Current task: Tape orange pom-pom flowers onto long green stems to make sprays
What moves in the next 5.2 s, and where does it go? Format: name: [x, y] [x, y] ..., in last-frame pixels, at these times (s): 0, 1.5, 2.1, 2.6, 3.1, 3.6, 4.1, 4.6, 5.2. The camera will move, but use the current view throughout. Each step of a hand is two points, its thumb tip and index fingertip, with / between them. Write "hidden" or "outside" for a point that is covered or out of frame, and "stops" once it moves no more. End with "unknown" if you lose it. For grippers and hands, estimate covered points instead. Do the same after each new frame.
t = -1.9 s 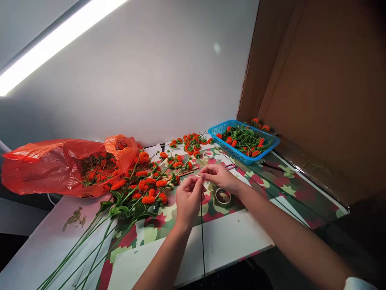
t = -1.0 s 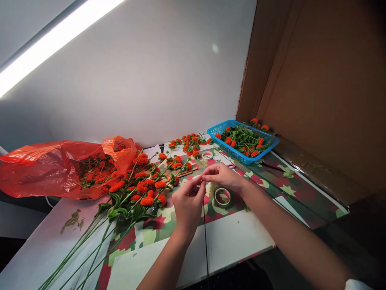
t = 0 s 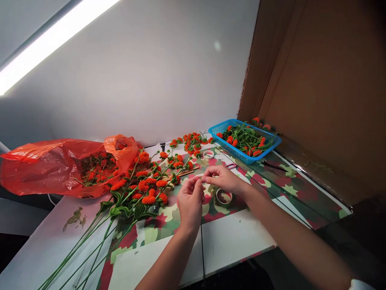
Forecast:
long green stem: [201, 230] [206, 230] [208, 229] [210, 229] [214, 229] [217, 229] [214, 229] stops
left hand: [202, 179]/[201, 179] [210, 183]/[208, 186] [208, 182]/[209, 185] [209, 182]/[208, 184] [209, 182]/[212, 185] [211, 185]/[214, 187] [214, 185]/[213, 187] [214, 186]/[214, 189] [215, 186]/[214, 190]
right hand: [201, 179]/[203, 183] [203, 176]/[205, 179] [205, 177]/[206, 174] [206, 178]/[203, 167] [207, 178]/[205, 169] [207, 176]/[206, 167] [206, 175]/[210, 179] [206, 177]/[215, 179] [205, 177]/[213, 177]

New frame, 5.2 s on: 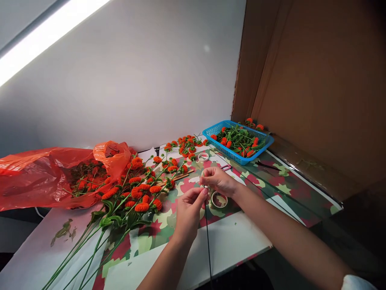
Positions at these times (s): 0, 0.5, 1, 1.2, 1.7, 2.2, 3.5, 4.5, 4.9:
left hand: [209, 190]/[209, 194] [204, 189]/[204, 190] [205, 189]/[206, 190] [204, 188]/[207, 189] [204, 189]/[206, 189] [203, 188]/[206, 191] [197, 176]/[199, 179] [197, 175]/[198, 178] [196, 174]/[199, 174]
right hand: [199, 181]/[207, 180] [200, 179]/[198, 176] [200, 180]/[199, 182] [201, 180]/[198, 183] [200, 177]/[197, 181] [200, 179]/[197, 182] [197, 182]/[194, 185] [195, 181]/[195, 185] [197, 181]/[193, 183]

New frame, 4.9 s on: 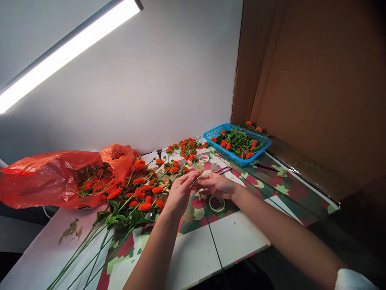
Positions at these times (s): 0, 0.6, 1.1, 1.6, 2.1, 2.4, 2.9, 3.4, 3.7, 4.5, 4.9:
long green stem: [211, 232] [211, 233] [211, 232] [217, 232] [218, 228] [203, 214] [202, 193] [207, 190] [205, 197] [207, 221] [206, 212]
roll of green floral tape: [217, 204] [217, 204] [216, 204] [217, 204] [219, 204] [222, 201] [226, 199] [225, 195] [223, 198] [219, 204] [219, 203]
orange pom-pom flower: hidden hidden hidden hidden hidden hidden hidden hidden [220, 144] [193, 157] [193, 157]
left hand: [196, 175]/[199, 174] [197, 176]/[199, 175] [197, 176]/[199, 176] [197, 176]/[199, 176] [197, 172]/[200, 171] [198, 158]/[201, 156] [237, 150]/[238, 150] [240, 157]/[239, 157] [229, 145]/[225, 147] [202, 145]/[200, 153] [201, 151]/[201, 151]
right hand: [197, 181]/[193, 183] [196, 181]/[193, 185] [196, 181]/[193, 184] [197, 181]/[195, 186] [197, 179]/[193, 182] [199, 178]/[196, 181] [201, 184]/[197, 186] [207, 181]/[200, 185] [203, 181]/[199, 184] stops

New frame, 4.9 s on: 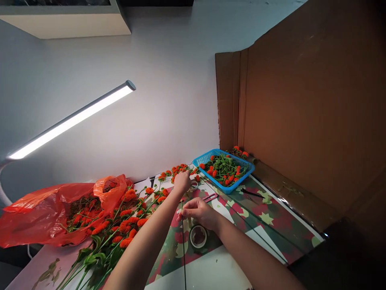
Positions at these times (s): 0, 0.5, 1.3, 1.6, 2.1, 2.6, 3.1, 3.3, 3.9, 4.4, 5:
long green stem: [183, 248] [182, 252] [183, 254] [183, 259] [182, 275] [184, 273] [184, 274] [183, 275] [181, 274] [179, 277] [178, 278]
roll of green floral tape: [198, 237] [197, 237] [198, 238] [198, 237] [195, 240] [193, 240] stops
small green bud sprig: hidden hidden [177, 160] [170, 189] [177, 203] [177, 201] [177, 202] [176, 203] [176, 205] [174, 208] [177, 208]
left hand: [191, 178]/[191, 177] [195, 179]/[194, 177] [187, 169]/[183, 172] [169, 204]/[174, 213] [178, 221]/[178, 220] [180, 223]/[179, 216] [180, 226]/[180, 216] [182, 228]/[182, 216] [181, 226]/[183, 223] [179, 228]/[182, 232] [181, 231]/[184, 232]
right hand: [181, 212]/[179, 218] [179, 215]/[178, 220] [179, 215]/[178, 220] [178, 213]/[178, 218] [177, 213]/[178, 216] [176, 214]/[178, 217] [175, 215]/[177, 216] [175, 214]/[177, 217] [174, 216]/[176, 219] [173, 220]/[175, 224] [175, 222]/[181, 223]

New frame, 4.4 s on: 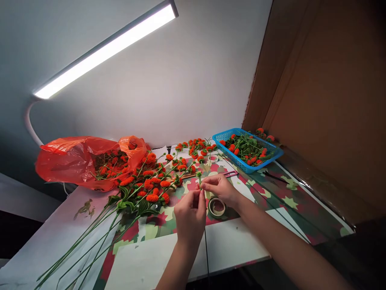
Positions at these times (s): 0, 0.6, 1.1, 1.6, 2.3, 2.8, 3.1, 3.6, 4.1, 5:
long green stem: [206, 234] [204, 235] [208, 242] [202, 242] [204, 242] [203, 243] [205, 243] [202, 243] stops
roll of green floral tape: [217, 208] [217, 208] [217, 215] [216, 212] [215, 216] [217, 215] [218, 217] [217, 214] [218, 216] [216, 222]
left hand: [205, 194]/[206, 198] [207, 197]/[208, 198] [205, 200]/[209, 205] [202, 200]/[203, 202] [204, 203]/[205, 202] [201, 204]/[203, 207] [202, 200]/[205, 205] [204, 199]/[206, 202] [200, 199]/[198, 204] [200, 200]/[201, 203]
right hand: [200, 186]/[199, 189] [201, 188]/[205, 190] [204, 194]/[202, 199] [199, 192]/[201, 194] [201, 192]/[202, 196] [202, 195]/[200, 199] [203, 194]/[202, 199] [200, 191]/[200, 194] [200, 194]/[202, 200] [202, 195]/[195, 199]

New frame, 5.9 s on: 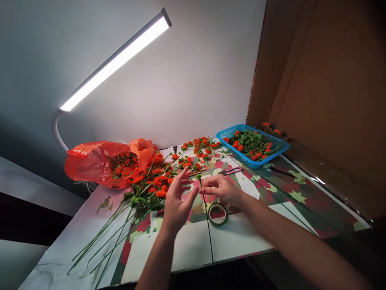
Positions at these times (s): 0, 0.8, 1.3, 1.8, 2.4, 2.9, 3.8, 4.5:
long green stem: [209, 234] [207, 235] [208, 234] [206, 236] [209, 231] [209, 226] [209, 219] [208, 237]
small green bud sprig: [198, 177] [198, 178] [199, 178] [199, 177] [204, 174] [205, 175] [206, 172] [203, 176]
orange pom-pom flower: [205, 156] [205, 156] [205, 156] [205, 156] [205, 156] [205, 156] [212, 146] [195, 177]
left hand: [198, 188]/[192, 171] [195, 185]/[196, 175] [205, 197]/[204, 196] [203, 196]/[203, 197] [199, 184]/[199, 186] [209, 160]/[203, 160] [213, 154]/[211, 160] [204, 208]/[194, 192]
right hand: [200, 191]/[204, 195] [198, 190]/[204, 194] [200, 189]/[203, 193] [202, 190]/[204, 197] [204, 185]/[208, 189] [204, 187]/[211, 191] [205, 185]/[209, 190] [202, 187]/[208, 193]

